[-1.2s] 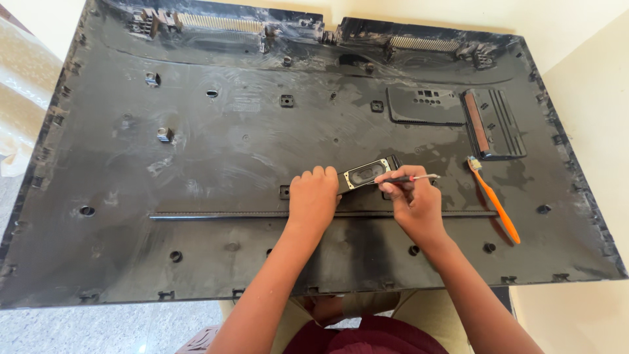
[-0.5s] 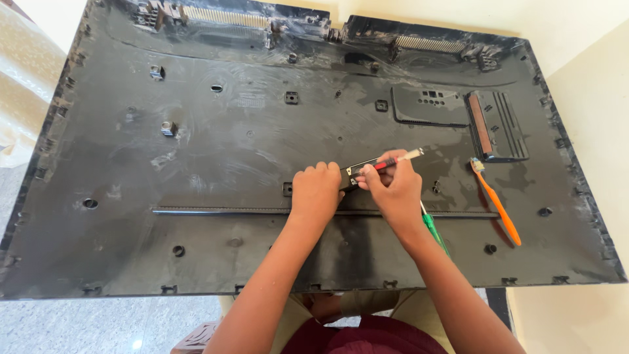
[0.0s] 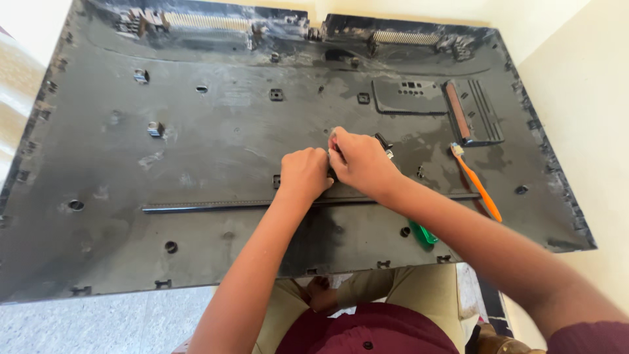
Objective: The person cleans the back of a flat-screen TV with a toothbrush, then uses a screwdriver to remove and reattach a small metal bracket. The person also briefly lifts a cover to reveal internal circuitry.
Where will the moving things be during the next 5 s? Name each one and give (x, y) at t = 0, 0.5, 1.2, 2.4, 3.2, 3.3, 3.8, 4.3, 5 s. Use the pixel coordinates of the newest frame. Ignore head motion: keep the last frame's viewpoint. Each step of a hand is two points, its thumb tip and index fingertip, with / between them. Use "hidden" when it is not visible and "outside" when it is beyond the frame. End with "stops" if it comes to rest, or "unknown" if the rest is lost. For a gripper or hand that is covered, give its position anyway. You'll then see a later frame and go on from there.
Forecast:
black rectangular TV speaker: (381, 145) (348, 159) stops
small red-and-black blade tool: (334, 146) (486, 39) (411, 150) (394, 139) (394, 139) (397, 140) (394, 138) (391, 137) (386, 136)
left hand: (329, 182)/(319, 168) (335, 186)/(318, 166) (335, 183)/(343, 150) (336, 184)/(320, 165) (336, 184)/(319, 171) stops
right hand: (332, 155)/(336, 150) (455, 65)/(456, 64) (405, 150)/(399, 146) (393, 135)/(390, 136) (398, 141)/(403, 137) (398, 143)/(399, 141) (399, 140)/(405, 138) (397, 143)/(396, 142) (388, 137)/(398, 133)

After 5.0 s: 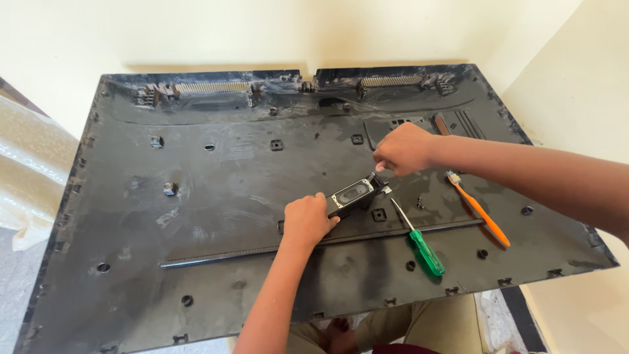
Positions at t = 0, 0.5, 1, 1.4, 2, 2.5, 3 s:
black rectangular TV speaker: (347, 197) (350, 192) (347, 198) (347, 197) (340, 209) (364, 190) (347, 200)
small red-and-black blade tool: (377, 170) (383, 170) (362, 200) (353, 203) hidden hidden (392, 185)
left hand: (337, 221)/(318, 211) (338, 222)/(319, 208) (338, 221)/(320, 210) (337, 220)/(320, 210) (337, 221)/(323, 213) (335, 212)/(329, 214) (371, 221)/(340, 213)
right hand: (379, 171)/(388, 166) (385, 177)/(384, 173) (370, 207)/(358, 199) (362, 208)/(353, 203) (358, 207)/(356, 204) (353, 219)/(347, 214) (414, 197)/(392, 179)

